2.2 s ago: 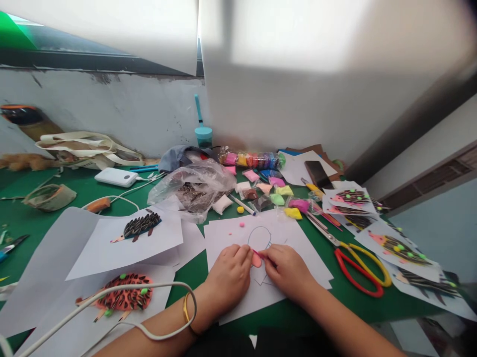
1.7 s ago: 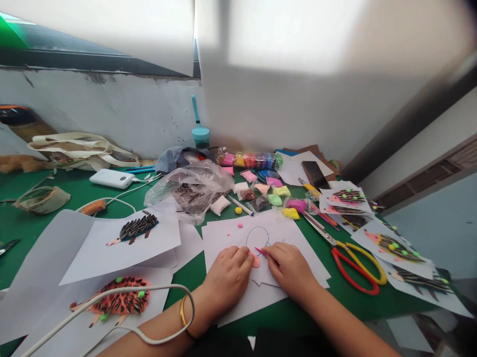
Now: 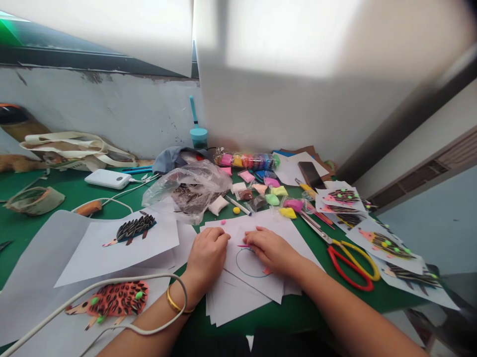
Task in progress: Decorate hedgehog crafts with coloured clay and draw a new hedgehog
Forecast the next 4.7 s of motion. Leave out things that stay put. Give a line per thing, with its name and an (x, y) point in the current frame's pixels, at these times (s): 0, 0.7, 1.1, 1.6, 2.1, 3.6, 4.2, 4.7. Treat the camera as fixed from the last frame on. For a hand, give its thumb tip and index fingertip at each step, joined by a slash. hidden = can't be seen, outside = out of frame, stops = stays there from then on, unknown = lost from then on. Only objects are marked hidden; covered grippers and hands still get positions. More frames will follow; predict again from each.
white paper with hedgehog outline and pink clay head: (253, 264) (252, 257) (246, 248) stops
pink plastic clay sculpting tool: (245, 246) (264, 227) (263, 227) (265, 226) (263, 226) (258, 243) (261, 251) (263, 250)
left hand: (225, 243)/(231, 241) (246, 274)/(254, 253) (242, 262)/(245, 249) (249, 272)/(252, 256) (249, 270)/(251, 262) (246, 265)/(253, 254) stops
right hand: (254, 246)/(245, 246) (268, 230)/(262, 230) (269, 230)/(263, 223) (271, 232)/(267, 227) (269, 234)/(263, 232) (257, 254)/(249, 251) stops

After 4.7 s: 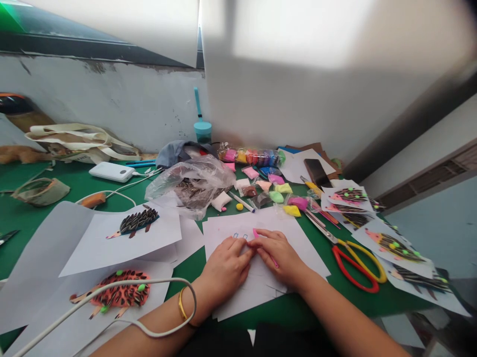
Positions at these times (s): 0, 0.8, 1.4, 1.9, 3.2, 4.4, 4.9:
pink plastic clay sculpting tool: (265, 247) (274, 241) (277, 239) (275, 240) (267, 251) (269, 265) (270, 269)
left hand: (249, 261)/(257, 250) (247, 262)/(254, 247) (247, 262)/(257, 247) (241, 263)/(255, 251) stops
right hand: (260, 249)/(250, 245) (268, 241)/(259, 239) (273, 238)/(267, 228) (271, 237)/(266, 240) (262, 249)/(256, 252) (271, 261)/(262, 264) (270, 258)/(264, 265)

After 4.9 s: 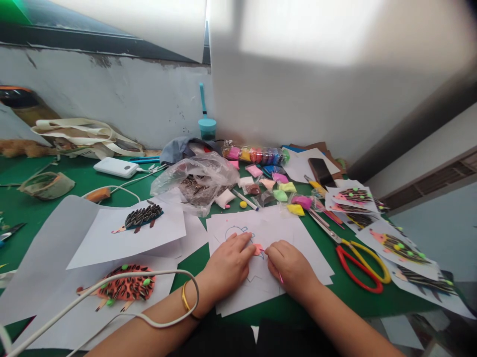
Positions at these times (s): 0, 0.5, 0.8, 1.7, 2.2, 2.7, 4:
pink plastic clay sculpting tool: (274, 267) (276, 271) (276, 256) (273, 259) (270, 252) (269, 252) (275, 251)
right hand: (274, 256)/(268, 263) (272, 259)/(266, 266) (272, 248)/(265, 251) (268, 252)/(261, 255) (267, 248)/(260, 249) (266, 249)/(259, 250) (269, 246)/(263, 246)

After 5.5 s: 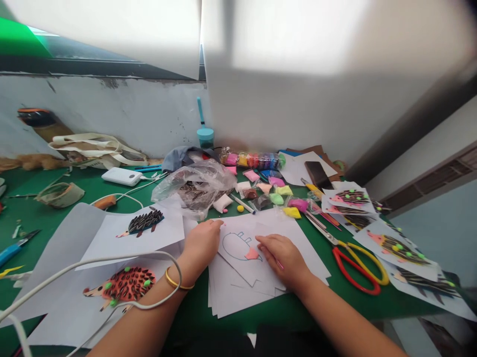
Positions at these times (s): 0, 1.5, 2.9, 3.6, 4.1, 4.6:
left hand: (217, 231)/(222, 224) (237, 234)/(238, 235) (244, 250)/(249, 251) (246, 250)/(251, 248) (246, 252)/(255, 246) (242, 250)/(254, 244)

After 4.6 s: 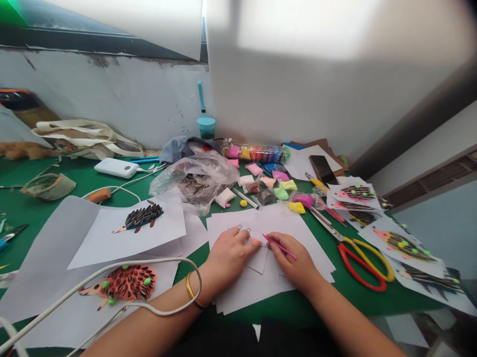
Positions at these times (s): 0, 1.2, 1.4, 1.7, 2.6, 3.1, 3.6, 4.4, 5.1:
pink plastic clay sculpting tool: (279, 246) (278, 225) stops
left hand: (245, 246)/(258, 240) (255, 253)/(259, 248) stops
right hand: (273, 245)/(267, 236) (268, 242)/(268, 244) (264, 243)/(266, 246) (267, 247)/(264, 244) (274, 253)/(264, 245) (273, 253)/(261, 244) stops

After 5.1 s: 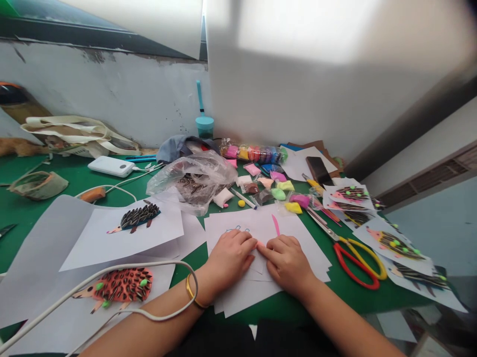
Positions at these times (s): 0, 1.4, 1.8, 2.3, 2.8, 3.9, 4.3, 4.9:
white paper with hedgehog outline and pink clay head: (245, 245) (245, 245) (244, 245) (245, 241) (247, 242) (258, 241) (257, 244) (264, 247)
pink plastic clay sculpting tool: (276, 226) (278, 228) (280, 228) (267, 258) (271, 249) (274, 253) (279, 242) (283, 247)
left hand: (252, 256)/(257, 246) (250, 258)/(260, 249) (246, 257)/(249, 255) (238, 254)/(242, 254) (237, 258)/(244, 227) (243, 236)/(258, 217) (259, 287)/(258, 229) (256, 282)/(264, 240)
right hand: (269, 254)/(257, 246) (277, 235)/(277, 228) (286, 233)/(280, 230) (276, 260)/(269, 260) (279, 254)/(273, 254) (274, 263)/(275, 257) (273, 259)/(274, 237) (280, 263)/(277, 240)

